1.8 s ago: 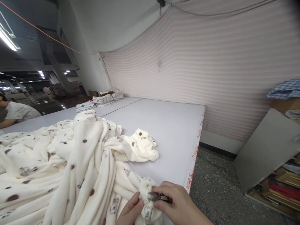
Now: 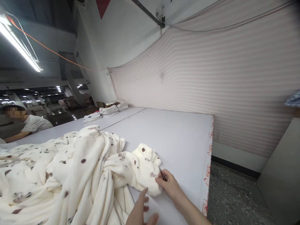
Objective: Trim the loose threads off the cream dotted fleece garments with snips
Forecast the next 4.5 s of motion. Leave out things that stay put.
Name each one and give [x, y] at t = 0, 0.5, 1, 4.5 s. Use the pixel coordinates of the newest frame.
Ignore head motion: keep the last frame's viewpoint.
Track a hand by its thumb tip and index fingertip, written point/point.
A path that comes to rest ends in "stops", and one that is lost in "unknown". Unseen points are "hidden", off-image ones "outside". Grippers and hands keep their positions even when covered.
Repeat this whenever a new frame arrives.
black thread snips: [162, 174] [165, 179] [166, 192] [174, 205]
cream dotted fleece garment: [141, 173] [144, 174] [144, 181] [146, 199]
right hand: [156, 177]/[159, 177] [161, 178]/[163, 183] [160, 186]/[160, 188] [168, 204]/[162, 202]

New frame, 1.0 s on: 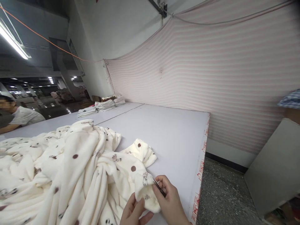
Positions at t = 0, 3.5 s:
black thread snips: [159, 188] [167, 202]
cream dotted fleece garment: [138, 178] [139, 197]
right hand: [154, 183]/[154, 185] [162, 200]/[156, 198]

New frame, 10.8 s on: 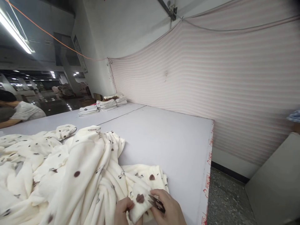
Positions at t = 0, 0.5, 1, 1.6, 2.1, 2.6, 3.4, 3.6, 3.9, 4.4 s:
black thread snips: [157, 204] [161, 194] [158, 210] [159, 205] [169, 190] [162, 174] [156, 192] [159, 186] [157, 200] [157, 200]
cream dotted fleece garment: [148, 174] [148, 174] [148, 174] [148, 174] [148, 174] [144, 187] [141, 189] [141, 191] [140, 193] [139, 198]
right hand: [154, 206]/[152, 195] [152, 192]/[156, 199] [154, 215]/[152, 210] [152, 204]/[154, 215] [163, 187]/[160, 188] [160, 173]/[161, 176] [164, 194]/[159, 192] [163, 191]/[160, 188] [156, 206]/[152, 196] [155, 200]/[151, 199]

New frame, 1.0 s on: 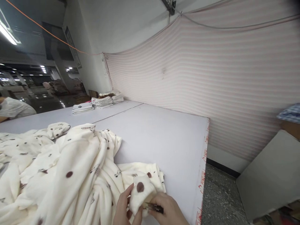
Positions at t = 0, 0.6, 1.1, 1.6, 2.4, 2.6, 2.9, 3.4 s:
black thread snips: [155, 207] [156, 203] [166, 187] [159, 171] [153, 189] [156, 184] [154, 197] [154, 198]
cream dotted fleece garment: [140, 193] [134, 195] hidden hidden hidden hidden hidden hidden
cream dotted fleece garment: [145, 171] [145, 171] [145, 171] [141, 185] [137, 188] [137, 190] [136, 192] [135, 197]
left hand: [140, 200]/[133, 186] [130, 200]/[127, 187] unknown
right hand: [150, 212]/[149, 207] [149, 202]/[150, 212] [159, 184]/[156, 185] [157, 171]/[157, 174] [160, 191]/[156, 189] [159, 188]/[157, 186] [153, 204]/[148, 194] [152, 198]/[147, 197]

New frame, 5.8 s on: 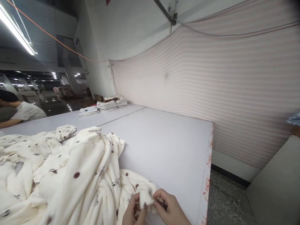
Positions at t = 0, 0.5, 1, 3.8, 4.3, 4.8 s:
black thread snips: [160, 202] [158, 200] [153, 192] [80, 167] [83, 194] outside
cream dotted fleece garment: [142, 193] [139, 195] [138, 201] [29, 216] outside outside
right hand: [156, 202]/[154, 203] [154, 207]/[150, 202] [154, 194]/[153, 195] [68, 169]/[66, 177] unknown

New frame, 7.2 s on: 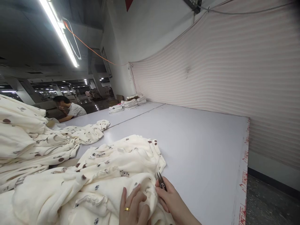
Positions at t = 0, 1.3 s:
black thread snips: [161, 182] [131, 176]
cream dotted fleece garment: [120, 194] [103, 199]
left hand: [144, 209]/[147, 214] [114, 216]/[118, 216]
right hand: [156, 186]/[158, 188] [124, 177]/[123, 175]

